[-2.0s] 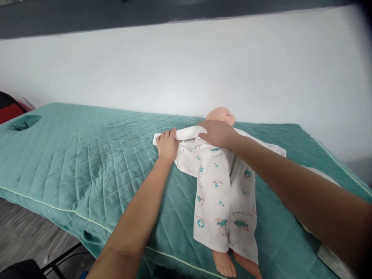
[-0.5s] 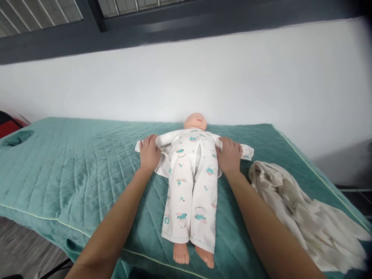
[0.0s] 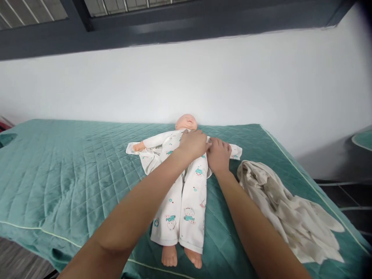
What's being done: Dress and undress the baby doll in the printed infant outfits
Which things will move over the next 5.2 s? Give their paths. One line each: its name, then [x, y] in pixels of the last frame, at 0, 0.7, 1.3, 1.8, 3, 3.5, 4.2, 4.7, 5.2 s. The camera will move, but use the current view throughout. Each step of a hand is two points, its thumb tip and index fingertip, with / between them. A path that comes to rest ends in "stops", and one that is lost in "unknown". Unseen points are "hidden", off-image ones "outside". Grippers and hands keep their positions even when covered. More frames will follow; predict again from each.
baby doll: [181, 149] [180, 148] [176, 145] [171, 141] [165, 137] [167, 144] [173, 146] [171, 151] [171, 151]
printed baby pants: [185, 200] [185, 200] [185, 200] [185, 200] [185, 200] [185, 200] [185, 200] [167, 193] [169, 200]
printed baby top: [152, 160] [152, 161] [206, 164] [207, 160] [203, 160] [207, 161] [207, 157] stops
left hand: [208, 143]/[204, 142] [210, 149]/[208, 142] [205, 147]/[207, 141] [198, 142]/[202, 139] [193, 136]/[197, 133] [200, 144]/[203, 138] [163, 137]/[163, 133] [161, 141]/[159, 151] [157, 144]/[155, 157]
right hand: [209, 146]/[209, 139] [213, 146]/[216, 140] [212, 146]/[214, 140] [219, 146]/[220, 140] [220, 146]/[221, 141] [228, 146]/[227, 138] [189, 145]/[191, 137] [166, 152]/[170, 143] [178, 165]/[189, 167]

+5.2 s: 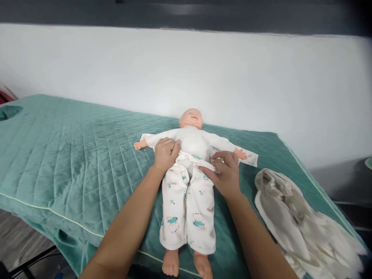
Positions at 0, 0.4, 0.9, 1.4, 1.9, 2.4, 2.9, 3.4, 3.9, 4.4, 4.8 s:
printed baby pants: [189, 200] [188, 200] [187, 200] [188, 205] [188, 208] [189, 190] [189, 195] [189, 201] stops
left hand: [179, 140]/[174, 153] [172, 142]/[171, 152] [170, 142]/[170, 152] [167, 156]/[164, 170] [168, 177]/[168, 177] [181, 167]/[174, 159] [179, 176]/[174, 174] [178, 190]/[172, 184] [177, 191]/[172, 185] [177, 202]/[172, 198] [186, 269]/[177, 195]
right hand: [200, 165]/[211, 169] [217, 169]/[226, 186] [209, 171]/[219, 185] [204, 177]/[208, 176] [204, 177]/[210, 181] [200, 180]/[208, 164] [201, 179]/[206, 181] [203, 187]/[210, 193] [197, 193]/[204, 199] [201, 190]/[204, 187] [201, 189]/[204, 188]

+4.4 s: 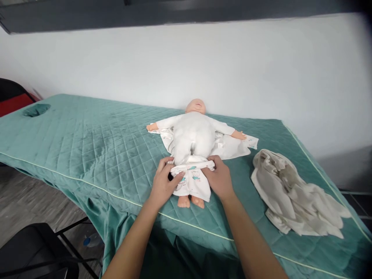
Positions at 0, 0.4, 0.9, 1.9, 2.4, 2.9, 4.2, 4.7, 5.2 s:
printed baby pants: [192, 179] [192, 179] [193, 179] [197, 175] [193, 169] [191, 169] [190, 171] [190, 172] [190, 187]
left hand: [182, 174]/[178, 171] [189, 221]/[182, 166] [194, 205]/[185, 169] [198, 204]/[194, 172] [196, 194]/[188, 161] [178, 158]/[177, 149] [186, 191]/[176, 169] [186, 192]/[176, 177] [181, 194]/[171, 191]
right hand: [203, 165]/[206, 164] [203, 165]/[206, 164] [203, 165]/[205, 165] [202, 165]/[203, 164] [200, 169]/[201, 171] [201, 167]/[200, 166] [188, 192]/[199, 173] [189, 188]/[195, 181] [196, 191]/[200, 190]

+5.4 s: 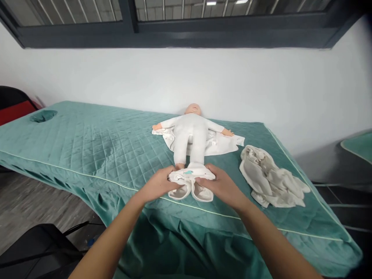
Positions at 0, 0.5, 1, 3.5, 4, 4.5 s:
baby doll: [191, 132] [191, 132] [191, 132] [154, 121] [133, 123] [130, 122]
printed baby pants: [191, 181] [191, 181] [201, 158] [160, 159] [160, 159] [161, 169]
printed baby top: [219, 143] [219, 143] [219, 143] [219, 143] [219, 143] [210, 145]
left hand: [182, 185]/[178, 180] [181, 163]/[175, 162] [198, 128]/[187, 118] [144, 119]/[149, 123] [119, 121]/[123, 129] [169, 150]/[162, 146]
right hand: [195, 176]/[199, 176] [205, 156]/[220, 162] [218, 121]/[233, 116] [159, 104]/[161, 107] [148, 109]/[153, 110] [191, 130]/[194, 130]

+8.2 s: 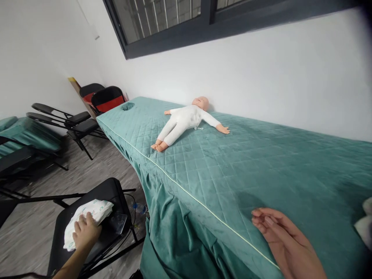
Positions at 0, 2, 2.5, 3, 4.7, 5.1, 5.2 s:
printed baby pants: [87, 219] hidden hidden [69, 226] [113, 212] stops

